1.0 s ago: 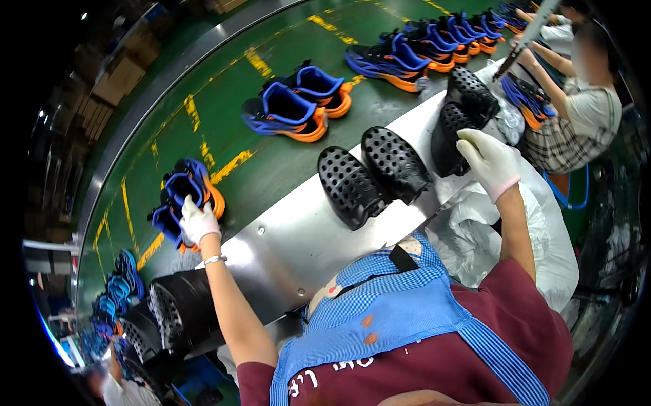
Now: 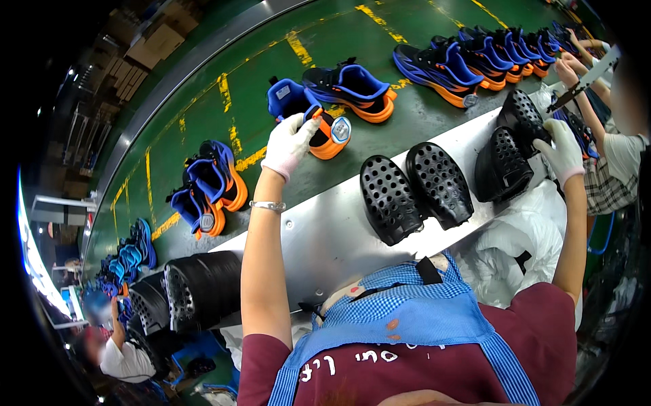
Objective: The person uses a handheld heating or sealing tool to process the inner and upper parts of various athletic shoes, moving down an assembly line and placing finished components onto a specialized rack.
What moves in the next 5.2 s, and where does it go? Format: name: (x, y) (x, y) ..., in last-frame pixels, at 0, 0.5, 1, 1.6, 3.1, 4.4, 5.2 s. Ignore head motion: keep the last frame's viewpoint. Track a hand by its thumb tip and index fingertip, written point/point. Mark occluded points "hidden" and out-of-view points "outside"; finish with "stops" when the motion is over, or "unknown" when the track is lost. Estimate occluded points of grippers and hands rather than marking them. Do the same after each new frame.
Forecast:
blue and orange sneaker with round tag: (305, 119) (304, 149) (301, 153) (266, 175) (266, 175) (266, 175) (284, 151)
blue and orange sneaker: (222, 175) (222, 175) (222, 175) (206, 182) (203, 194) stops
black perforated shoe insert: (523, 117) (471, 101) (536, 113) (532, 109) hidden hidden hidden
black perforated shoe insert: (389, 197) (389, 197) (389, 197) (389, 197) (385, 193) (307, 193) hidden
left hand: (317, 121)/(315, 129) (327, 167)/(324, 160) (317, 173)/(311, 159) (233, 192)/(217, 186) (295, 208)/(290, 196) (296, 184)/(300, 172) (329, 168)/(324, 163)
right hand: (540, 142)/(547, 126) (493, 137)/(505, 109) (545, 127)/(552, 121) (548, 127)/(553, 115) (421, 217)/(414, 189) (334, 209)/(348, 188) (301, 152)/(313, 140)

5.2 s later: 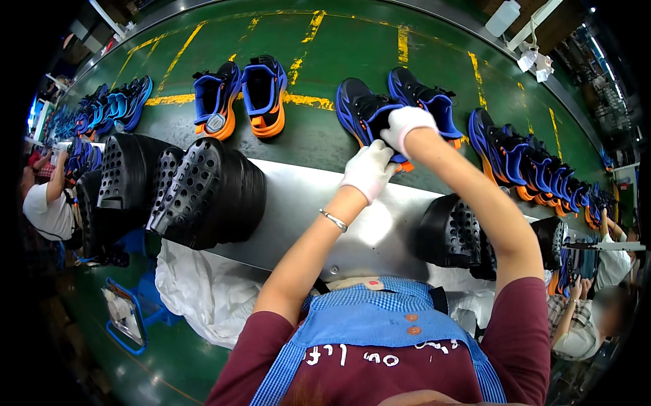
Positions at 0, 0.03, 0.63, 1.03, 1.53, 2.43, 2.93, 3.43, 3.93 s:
blue and orange sneaker with round tag: (370, 120) (370, 120) (355, 120) (364, 117) (339, 106) (330, 111) stops
black perforated shoe insert: (488, 253) (488, 253) (488, 253) (488, 253) (488, 253) (520, 300) (502, 302) (490, 202) (517, 168)
left hand: (395, 164)/(391, 156) (395, 166)/(390, 158) (398, 171)/(389, 161) (399, 168)/(386, 161) (342, 138)/(336, 127) (417, 191)/(413, 175) (481, 229)/(487, 222) (461, 191)/(464, 190) (438, 156)/(434, 133)
right hand: (384, 133)/(397, 130) (381, 133)/(392, 131) (374, 124)/(373, 124) (383, 133)/(390, 126) (510, 248)/(519, 228) (514, 277)/(525, 266) (488, 258)/(503, 233) (473, 221)/(485, 210) (490, 178)/(502, 179)

